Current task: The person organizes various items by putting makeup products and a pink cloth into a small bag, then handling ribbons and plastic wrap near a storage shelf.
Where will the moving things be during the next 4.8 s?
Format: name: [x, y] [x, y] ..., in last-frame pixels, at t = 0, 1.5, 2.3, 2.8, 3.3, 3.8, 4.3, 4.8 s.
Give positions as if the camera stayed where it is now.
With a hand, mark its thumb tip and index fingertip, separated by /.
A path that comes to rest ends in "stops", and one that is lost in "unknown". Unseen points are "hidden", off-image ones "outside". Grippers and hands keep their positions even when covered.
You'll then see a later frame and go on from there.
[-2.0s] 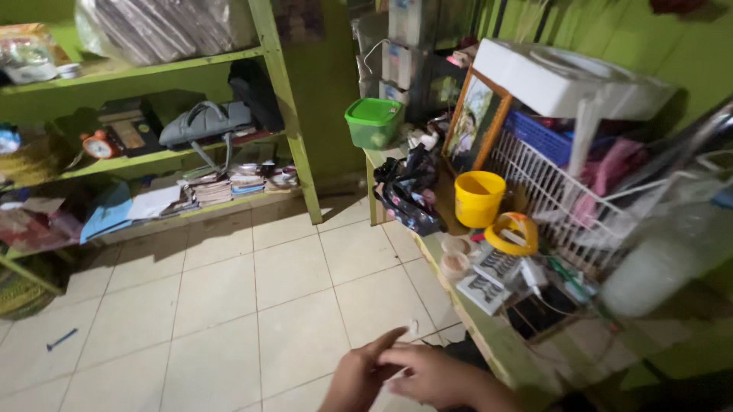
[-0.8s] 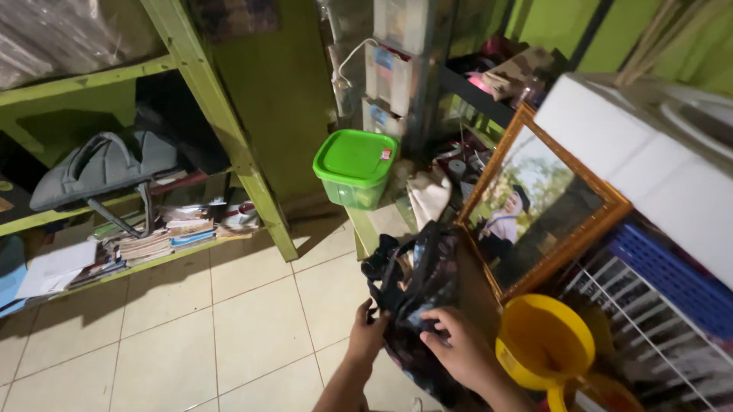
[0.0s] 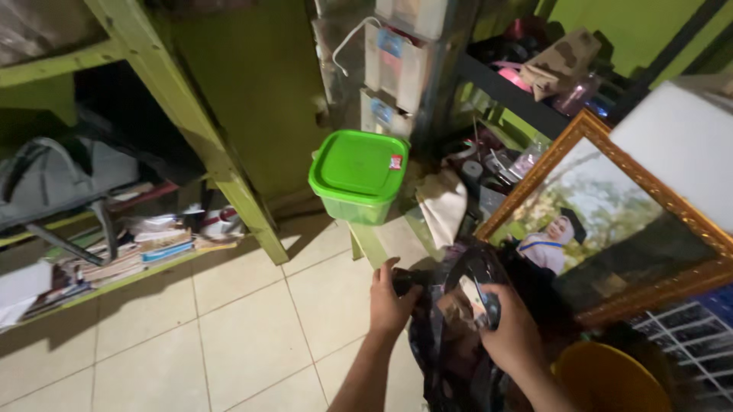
black floral makeup bag: [456, 332] [505, 325] [498, 296] [480, 302] [479, 288] [476, 269] [480, 300] [514, 326]
left hand: [416, 291]/[397, 264] [504, 369]/[495, 328] [485, 306]/[460, 254] [484, 334]/[455, 295] [467, 314]/[441, 272] [447, 253]/[432, 229] [501, 361]/[479, 333] [494, 338]/[485, 334]
right hand: [483, 322]/[486, 289] [527, 312]/[526, 268] [498, 288]/[523, 257] [476, 262]/[460, 240] [479, 231]/[476, 230] [464, 324]/[468, 295] [483, 326]/[489, 298] [531, 377]/[530, 366]

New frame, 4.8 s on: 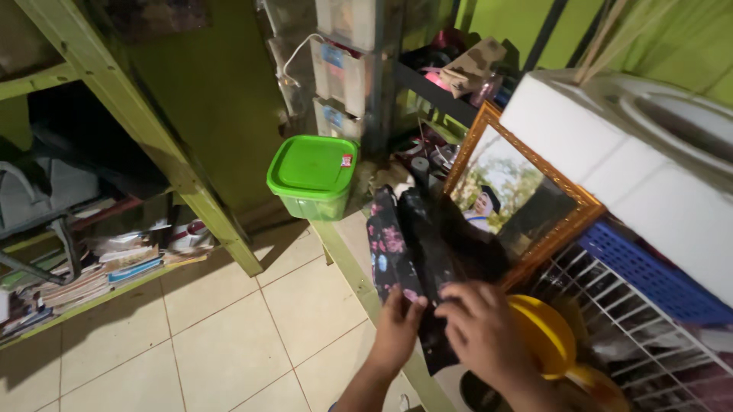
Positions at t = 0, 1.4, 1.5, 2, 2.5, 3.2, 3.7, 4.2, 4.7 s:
black floral makeup bag: [417, 269] [401, 287] [393, 282] [389, 261] [397, 262] [384, 262] [392, 263] [394, 270] [385, 274]
left hand: [426, 298]/[420, 297] [411, 364]/[391, 333] [403, 321]/[379, 308] [396, 299]/[379, 286] [402, 251]/[398, 254] [380, 269]/[371, 250] [382, 259]/[380, 252] [390, 287]/[367, 269] [359, 224]/[363, 223]
right hand: [446, 319]/[444, 309] [397, 277]/[403, 274] [393, 287]/[397, 282] [389, 263]/[395, 255] [391, 293]/[388, 287] [386, 297]/[386, 288] [400, 299]/[393, 286] [383, 308]/[381, 301] [379, 302]/[382, 301]

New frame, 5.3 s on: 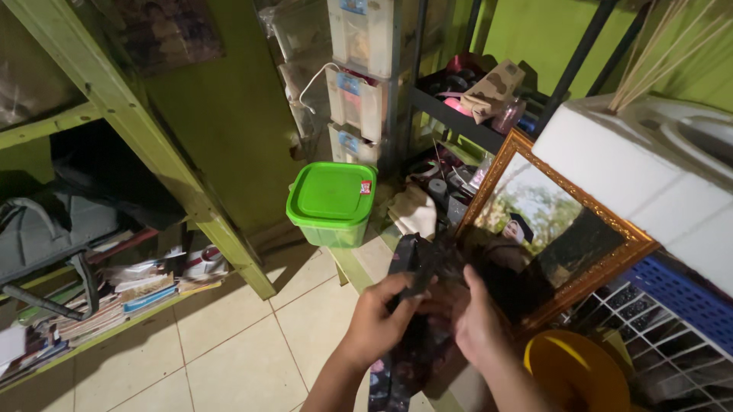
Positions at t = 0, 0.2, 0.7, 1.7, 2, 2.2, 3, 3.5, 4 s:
black floral makeup bag: [417, 320] [417, 320] [415, 320] [409, 317] [397, 315] [399, 313] [421, 307] [426, 313] [469, 337]
left hand: [414, 295]/[423, 281] [413, 307]/[428, 295] [402, 324]/[416, 324] [354, 286]/[367, 284] [351, 285]/[363, 281] [358, 286]/[368, 275] [389, 291]/[396, 269] [400, 266]/[407, 258] [496, 237]/[492, 229]
right hand: [462, 275]/[435, 284] [457, 274]/[440, 282] [478, 272]/[471, 276] [454, 288]/[444, 263] [451, 299]/[428, 273] [433, 281]/[410, 259] [431, 291]/[417, 263] [477, 292]/[457, 258] outside

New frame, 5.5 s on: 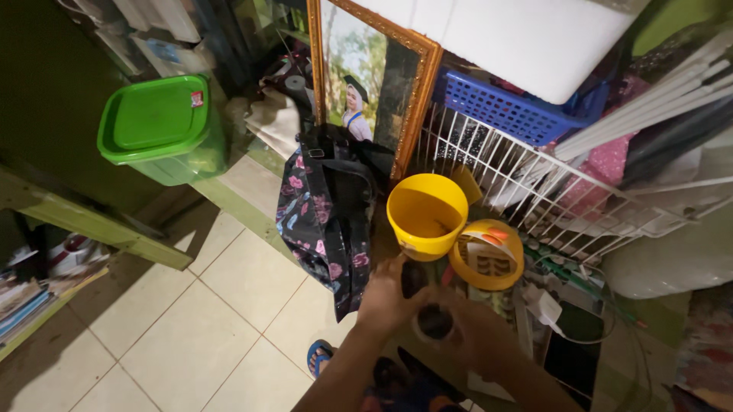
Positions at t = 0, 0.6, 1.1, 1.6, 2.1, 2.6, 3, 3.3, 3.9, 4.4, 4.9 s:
black floral makeup bag: [328, 223] [328, 223] [328, 223] [328, 223] [328, 223] [328, 223] [328, 223] [328, 223] [290, 194] [284, 194] [291, 217]
black round jar lid: [413, 278] [433, 303] [439, 298] [390, 242] [409, 249] [355, 203] [344, 187] [379, 119] [300, 126] [328, 114] [256, 193]
clear powder jar (black-lid type): [434, 323] [444, 304] [428, 278] [411, 249] [425, 251] [400, 205] [376, 163] [356, 128] [289, 135] [318, 126] [239, 173]
left hand: [428, 295]/[403, 254] [445, 319]/[428, 280] [435, 317]/[424, 277] [397, 234]/[390, 219] [427, 268]/[408, 219] [369, 214]/[358, 178] [359, 194]/[343, 163] [355, 188]/[337, 164] [288, 211]/[279, 176] [275, 206]/[266, 187] [219, 213]/[244, 202]
right hand: [438, 344]/[431, 303] [442, 301]/[441, 269] [427, 315]/[431, 279] [429, 258]/[416, 241] [423, 216]/[411, 243] [396, 195]/[384, 224] [377, 184]/[368, 204] [408, 92]/[359, 123] [309, 112]/[287, 125] [335, 101]/[321, 109] [257, 188]/[254, 159]

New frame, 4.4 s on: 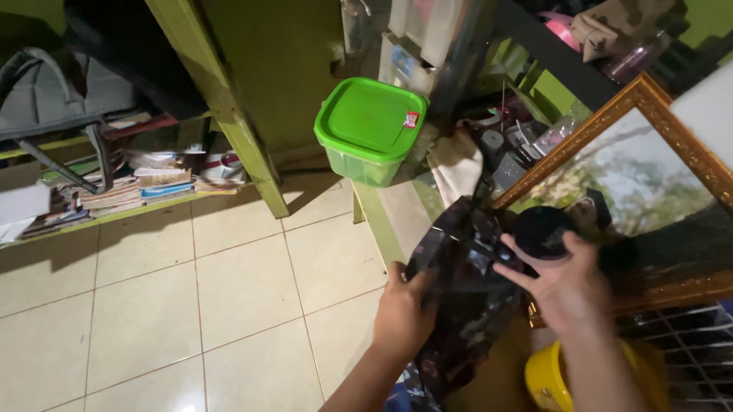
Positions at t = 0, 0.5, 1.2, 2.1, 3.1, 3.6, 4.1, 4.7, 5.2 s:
black floral makeup bag: [458, 300] [442, 312] [441, 304] [444, 312] [442, 320] [445, 321] [453, 338] stops
black round jar lid: [543, 232] [424, 273] hidden hidden hidden hidden hidden hidden hidden
clear powder jar (black-lid type): [541, 254] [438, 265] hidden hidden hidden hidden hidden hidden hidden
blue round jar lid: hidden hidden [422, 289] [431, 287] [478, 261] [493, 289] [468, 270] [436, 302] [428, 314]
round beige powder jar (blue-lid type): hidden hidden hidden [417, 289] [494, 290] [499, 310] [460, 290] hidden hidden
left hand: [433, 295]/[434, 269] [369, 258]/[394, 255] [358, 259]/[352, 255] [374, 273]/[365, 266] [391, 277]/[378, 267] [400, 280]/[386, 270] [404, 276]/[389, 252] [405, 269]/[443, 264] [405, 276]/[432, 282]
right hand: [570, 232]/[536, 221] [431, 273]/[444, 241] [492, 331]/[518, 283] [431, 316]/[438, 270] [541, 268]/[456, 295] [550, 282]/[456, 305] [450, 297]/[471, 262] [411, 338]/[447, 263] [416, 357]/[422, 267]

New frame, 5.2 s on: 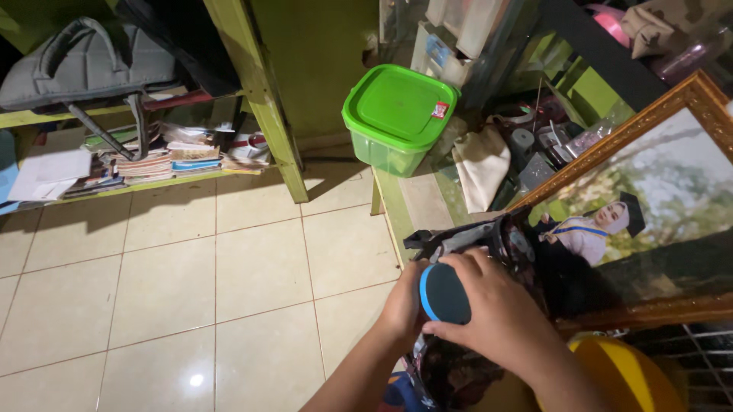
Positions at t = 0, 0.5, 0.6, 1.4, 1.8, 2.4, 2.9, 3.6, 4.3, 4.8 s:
blue round jar lid: [444, 294] [456, 310] [453, 316] [477, 286] [454, 288] [502, 299] [507, 300] [450, 287] [437, 282] [466, 275]
round beige powder jar (blue-lid type): hidden [437, 314] [432, 312] [420, 292] [419, 292] [422, 291] [412, 282] [425, 287] [425, 278] [451, 272]
peach powder puff: hidden hidden hidden [422, 286] [423, 287] [482, 262] [490, 263] [426, 284] hidden hidden
left hand: [423, 259]/[449, 268] [450, 254]/[469, 302] [461, 262]/[472, 301] [416, 251]/[449, 290] [419, 256]/[443, 288] [417, 250]/[452, 289] [402, 242]/[448, 269] [415, 252]/[445, 266] [418, 260]/[461, 259] [454, 271]/[448, 252]
right hand: [429, 332]/[444, 247] [473, 332]/[438, 283] [476, 325]/[435, 290] [460, 293]/[459, 276] [431, 287]/[432, 269] [499, 261]/[479, 242] [506, 263]/[485, 243] [437, 282]/[437, 269] [419, 282]/[423, 245] [472, 258]/[452, 239]

